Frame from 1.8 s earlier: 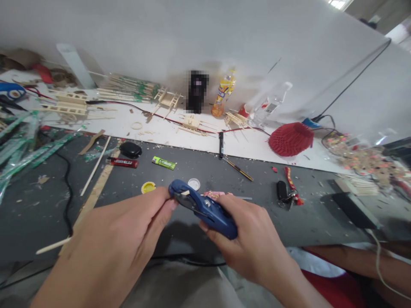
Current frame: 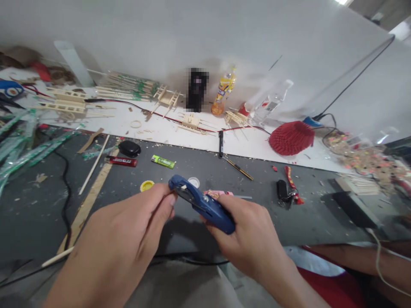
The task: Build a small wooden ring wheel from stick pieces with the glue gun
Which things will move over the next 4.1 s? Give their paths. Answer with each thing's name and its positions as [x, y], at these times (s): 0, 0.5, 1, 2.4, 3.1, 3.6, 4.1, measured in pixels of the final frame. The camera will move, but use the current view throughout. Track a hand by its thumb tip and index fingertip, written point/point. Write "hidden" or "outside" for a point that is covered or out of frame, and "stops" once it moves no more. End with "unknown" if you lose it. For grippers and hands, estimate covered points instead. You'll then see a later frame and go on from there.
blue cutting pliers: [203, 204] [200, 199] [198, 189] [210, 186] [202, 206] stops
long wooden stick: [62, 256] [97, 238] [100, 238] [155, 195] [149, 222] stops
left hand: [170, 199]/[165, 219] [180, 184]/[175, 186] [176, 182]/[176, 178] [174, 179]/[179, 193] [171, 191]/[167, 224] [167, 194]/[168, 221] [168, 195]/[178, 206]
right hand: [211, 216]/[207, 213] [221, 211]/[217, 210] [218, 198]/[218, 199] [203, 199]/[210, 203] [198, 219]/[203, 224] [196, 219]/[196, 207] [197, 219]/[199, 222]

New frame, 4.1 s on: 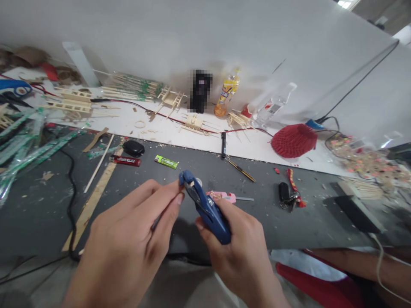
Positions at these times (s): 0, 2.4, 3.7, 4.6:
blue cutting pliers: [207, 207] [214, 162] [247, 168] [236, 172]
long wooden stick: [156, 222] [132, 199] [118, 180] [118, 180]
left hand: [175, 195]/[183, 206] [162, 172]/[159, 168] [141, 187]/[141, 183] [155, 198]/[159, 186]
right hand: [200, 220]/[203, 222] [220, 168]/[224, 152] [246, 173]/[254, 162] [223, 177]/[224, 183]

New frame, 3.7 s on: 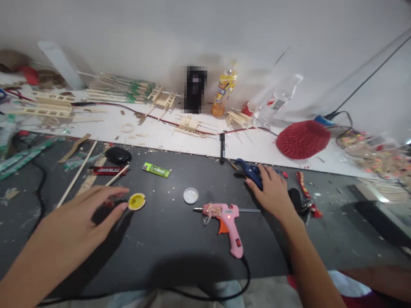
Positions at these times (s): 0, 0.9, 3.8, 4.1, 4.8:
blue cutting pliers: [250, 173] [235, 179] stops
yellow bottle cap rimmed with wood pieces: [136, 202] [138, 210] [161, 214] [161, 213] [147, 191]
pink glue gun: [226, 220] [226, 220] hidden hidden [220, 228]
left hand: [123, 204]/[126, 196] [139, 217]/[143, 201] [160, 213]/[165, 214] [160, 212]/[164, 214] [152, 193]/[142, 185]
right hand: [250, 179]/[258, 165] [222, 186]/[224, 193] unknown

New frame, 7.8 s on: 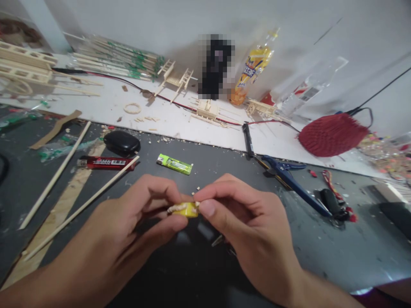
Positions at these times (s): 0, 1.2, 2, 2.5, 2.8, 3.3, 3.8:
tiny cut wood piece: [197, 204] [189, 205] [190, 198] hidden hidden hidden hidden
left hand: [181, 211]/[172, 209] [195, 201]/[195, 192] [180, 213]/[174, 201] unknown
right hand: [188, 200]/[187, 211] [192, 204]/[180, 209] [189, 210]/[186, 211] [191, 211]/[186, 209] [188, 215]/[187, 207] stops

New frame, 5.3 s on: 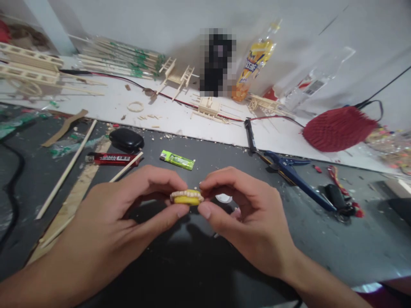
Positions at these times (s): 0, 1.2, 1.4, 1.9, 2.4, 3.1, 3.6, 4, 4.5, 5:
yellow bottle cap rimmed with wood pieces: [187, 198] [193, 208] [194, 209] [199, 216] [200, 211] [197, 209] [196, 204] [189, 191] [186, 194] [185, 194]
left hand: [188, 200]/[185, 193] [191, 210]/[188, 203] [193, 216]/[192, 211] [192, 221]/[194, 213] [197, 225]/[198, 206] [199, 235]/[192, 213] [196, 236]/[191, 205] [201, 215]/[183, 192] [200, 216]/[185, 195] [198, 213]/[187, 196]
right hand: [195, 204]/[196, 198] [193, 213]/[196, 213] [190, 222]/[191, 212] [187, 231]/[192, 218] [187, 219]/[192, 211] [180, 223]/[192, 207] [181, 215]/[195, 201] [180, 218]/[190, 205] [185, 212]/[189, 214] [186, 208]/[188, 216]

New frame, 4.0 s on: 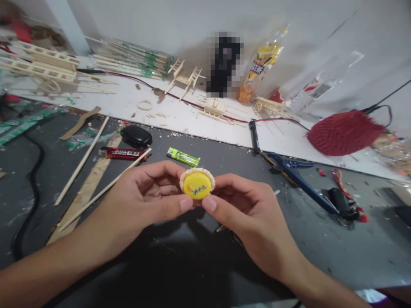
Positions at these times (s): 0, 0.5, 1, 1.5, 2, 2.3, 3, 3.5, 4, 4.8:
yellow bottle cap rimmed with wood pieces: [197, 184] [194, 187] [193, 187] [193, 187] [193, 188] [191, 183] [188, 187] [188, 185] [163, 150] hidden
curved segment of glued wood pieces: hidden hidden hidden hidden hidden hidden [201, 194] [203, 191] [223, 190] [305, 184]
left hand: [208, 206]/[191, 185] [206, 208]/[193, 187] [205, 205]/[194, 189] [205, 197]/[195, 188] [209, 197]/[200, 189] [207, 193]/[198, 188] [206, 192]/[194, 187] [203, 199]/[187, 187] [182, 157]/[170, 156] [317, 211]/[318, 175]
right hand: [188, 208]/[198, 197] [193, 204]/[196, 206] [193, 200]/[195, 207] [190, 206]/[197, 206] [194, 204]/[197, 205] [190, 208]/[200, 198] [186, 214]/[198, 200] [191, 202]/[199, 200] [216, 190]/[224, 192] [283, 204]/[307, 191]

